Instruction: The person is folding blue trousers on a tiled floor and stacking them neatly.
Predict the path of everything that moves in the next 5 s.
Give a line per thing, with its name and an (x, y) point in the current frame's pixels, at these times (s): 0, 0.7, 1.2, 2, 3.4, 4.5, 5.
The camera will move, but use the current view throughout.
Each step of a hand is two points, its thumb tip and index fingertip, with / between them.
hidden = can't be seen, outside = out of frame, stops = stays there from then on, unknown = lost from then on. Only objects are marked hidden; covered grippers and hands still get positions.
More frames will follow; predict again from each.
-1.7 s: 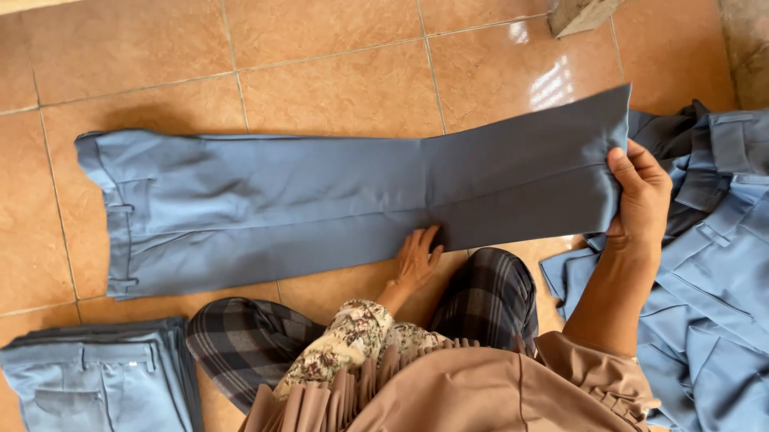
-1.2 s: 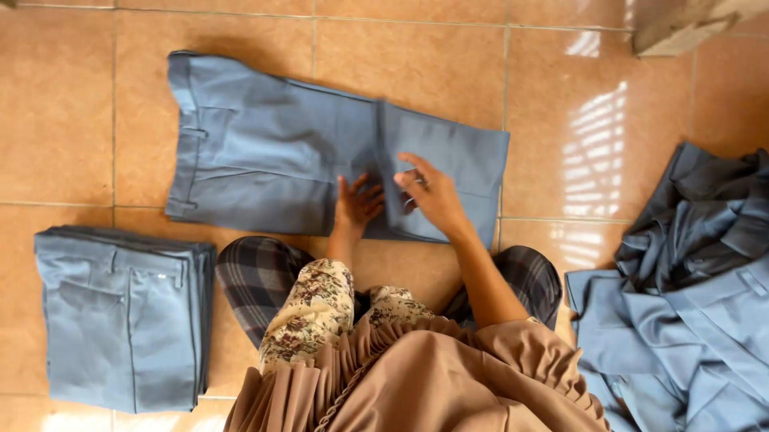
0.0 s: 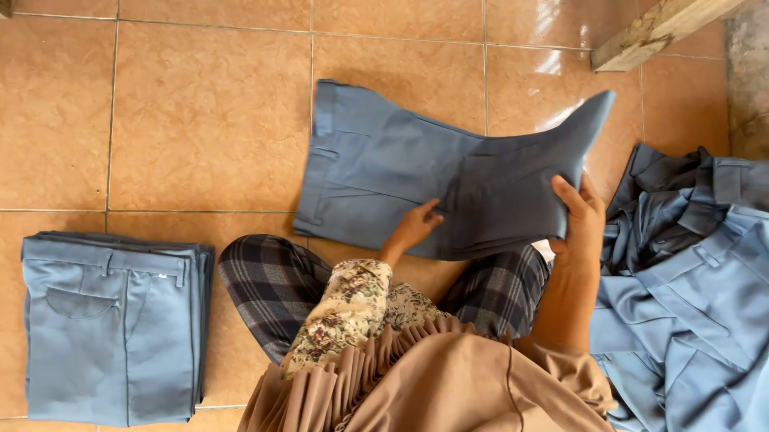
blue trousers: (439, 180) (398, 173) (398, 173) (320, 162) (402, 147) (398, 151) (404, 159)
left hand: (439, 219)/(435, 200) (332, 196)/(331, 209) (339, 213)/(317, 207) (368, 124)/(364, 112) (327, 202)/(322, 198) (326, 189)/(316, 200) (402, 208)/(399, 180)
right hand: (555, 178)/(568, 160) (412, 235)/(422, 209) (412, 258)/(423, 221) (410, 229)/(410, 229) (456, 233)/(456, 231) (452, 193)/(456, 198) (460, 165)/(468, 172)

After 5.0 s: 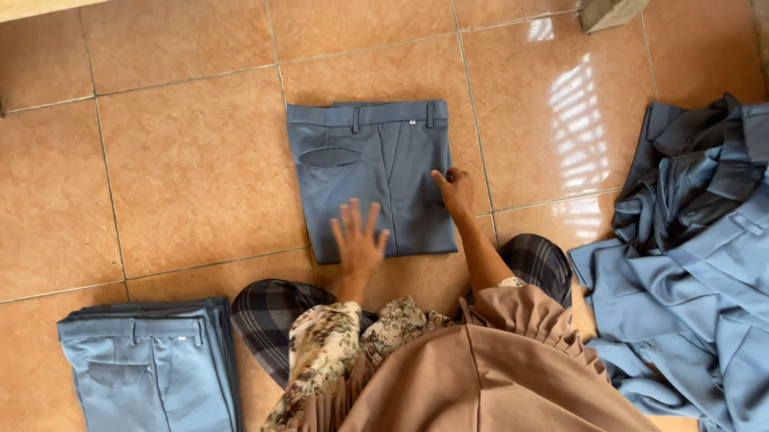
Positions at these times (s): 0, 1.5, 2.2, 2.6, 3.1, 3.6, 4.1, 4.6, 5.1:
blue trousers: (375, 180) (371, 178) (371, 192) (357, 224) (133, 295) (140, 405) (144, 414) (132, 422) (132, 422)
left hand: (383, 230)/(372, 205) (350, 189)/(341, 166) (390, 252)/(374, 261) (345, 277)/(331, 272) (71, 414)/(63, 396) outside outside (157, 430)/outside (203, 334)/(165, 333)
right hand: (431, 173)/(443, 177) (422, 169)/(430, 142) (418, 231)/(421, 228) (439, 188)/(440, 191) (178, 192)/(193, 166) (179, 350)/(192, 315) (192, 356)/(179, 333) (182, 386)/(151, 373) (220, 320)/(196, 299)

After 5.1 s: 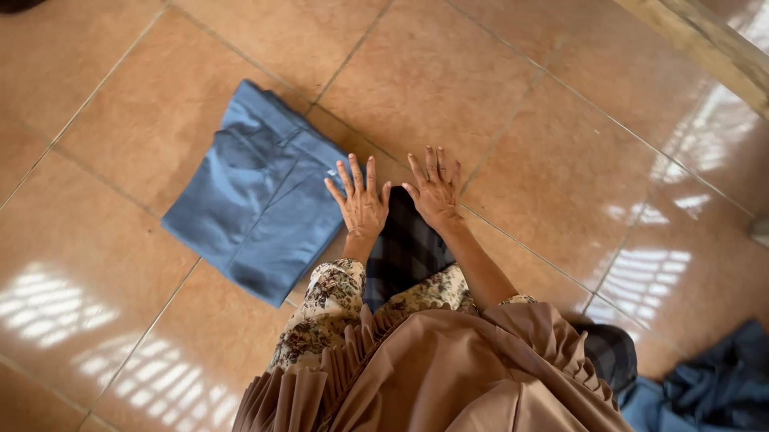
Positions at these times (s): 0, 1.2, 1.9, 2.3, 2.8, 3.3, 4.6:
blue trousers: outside outside outside outside outside (745, 406) (676, 345)
left hand: (386, 183)/(369, 158) (648, 304)/(662, 282) (738, 427)/(763, 413) (693, 407)/(708, 370) (725, 421)/(702, 385) outside/(739, 308) (674, 256)/(656, 246)
right hand: (403, 185)/(409, 154) (647, 312)/(677, 314) outside outside (751, 409)/(740, 428) outside (712, 308)/(720, 317)

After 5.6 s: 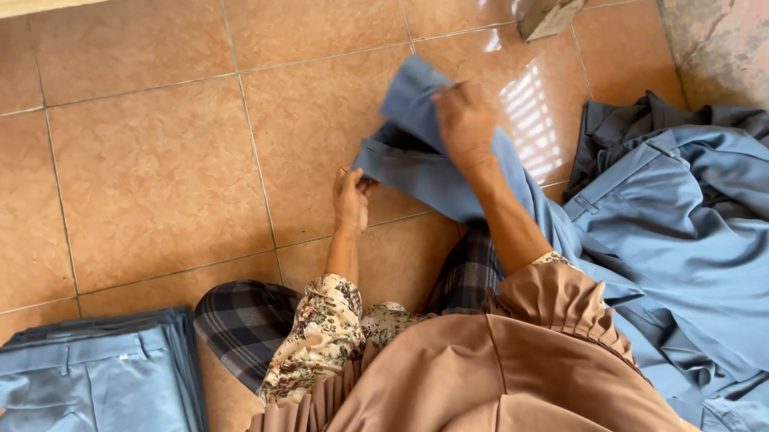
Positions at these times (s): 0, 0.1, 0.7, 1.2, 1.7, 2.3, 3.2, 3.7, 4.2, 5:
blue trousers: (487, 180) (486, 180) (458, 179) (448, 181) (379, 186) (339, 189) (321, 205) (317, 193) (285, 181) (254, 190)
left hand: (362, 166)/(358, 167) (345, 162)/(341, 166) (335, 176)/(316, 195) (323, 180)/(299, 187) (236, 198)/(217, 204) (150, 221)/(134, 239) (317, 223)/(334, 234) (225, 193)/(250, 201) (150, 198)/(186, 194) (106, 220)/(126, 230)
right hand: (435, 101)/(441, 104) (387, 136)/(392, 137) (377, 183)/(369, 179) (400, 216)/(396, 217) (392, 190)/(389, 197) (358, 236)/(354, 229) (344, 240)/(354, 238) (441, 203)/(441, 205) (443, 172)/(434, 174) (471, 141)/(458, 139)

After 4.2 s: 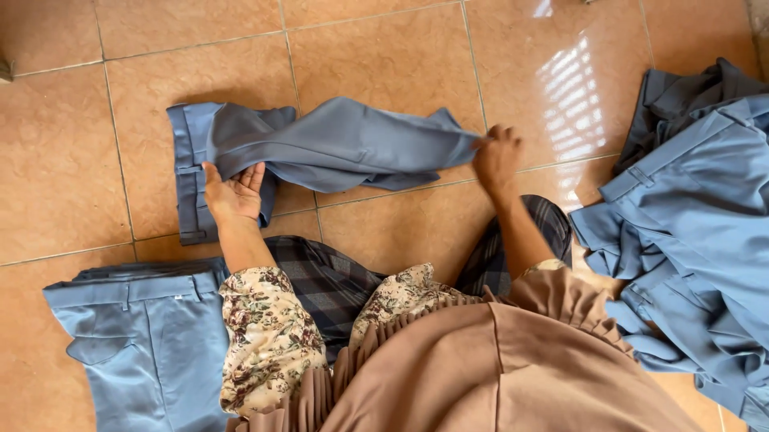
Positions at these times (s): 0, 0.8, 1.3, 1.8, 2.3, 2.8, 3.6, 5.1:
blue trousers: (324, 150) (297, 156) (307, 183) (318, 184) (300, 174) (332, 183) (321, 176) (334, 194)
left hand: (197, 162)/(230, 159) (157, 182)/(173, 193) (245, 222)/(256, 246) (310, 203)/(315, 216) (196, 180)/(218, 172) (299, 206)/(284, 210) (244, 196)/(253, 207) (262, 254)/(237, 260)
right hand: (481, 148)/(472, 150) (518, 113)/(504, 110) (492, 171)/(487, 172) (437, 122)/(439, 130) (462, 48)/(502, 18) (507, 181)/(509, 173) (554, 91)/(561, 73) (496, 182)/(515, 173)

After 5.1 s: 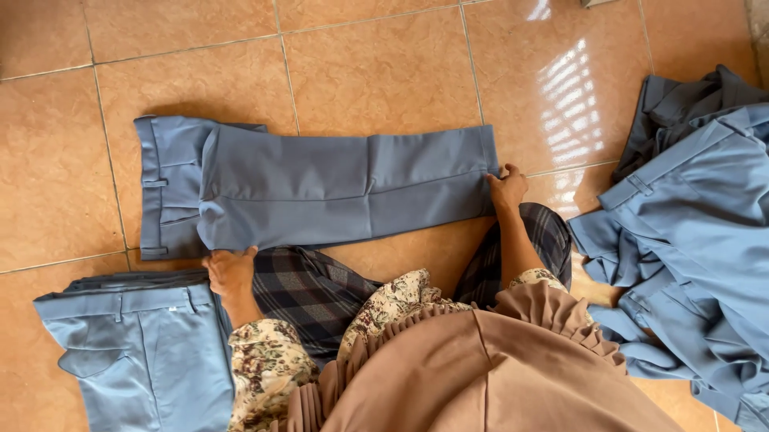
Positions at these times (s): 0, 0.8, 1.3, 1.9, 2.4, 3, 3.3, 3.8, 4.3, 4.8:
blue trousers: (324, 188) (372, 174) (410, 173) (357, 172) (353, 188) (361, 189) (350, 192) (350, 180) (446, 175) (421, 182)
left hand: (252, 250)/(226, 257) (430, 186)/(429, 165) (513, 199)/(516, 180) (393, 186)/(379, 180) (399, 200)/(395, 178) (415, 197)/(400, 171) (408, 195)/(392, 169) (396, 202)/(380, 177) (489, 213)/(482, 193) (361, 190)/(358, 198)
right hand: (487, 175)/(505, 167) (609, 106)/(623, 97) (624, 91)/(645, 79) (439, 166)/(439, 155) (440, 176)/(445, 154) (500, 152)/(511, 130) (531, 148)/(539, 137) (512, 156)/(514, 155) (577, 132)/(577, 129) (416, 201)/(412, 193)

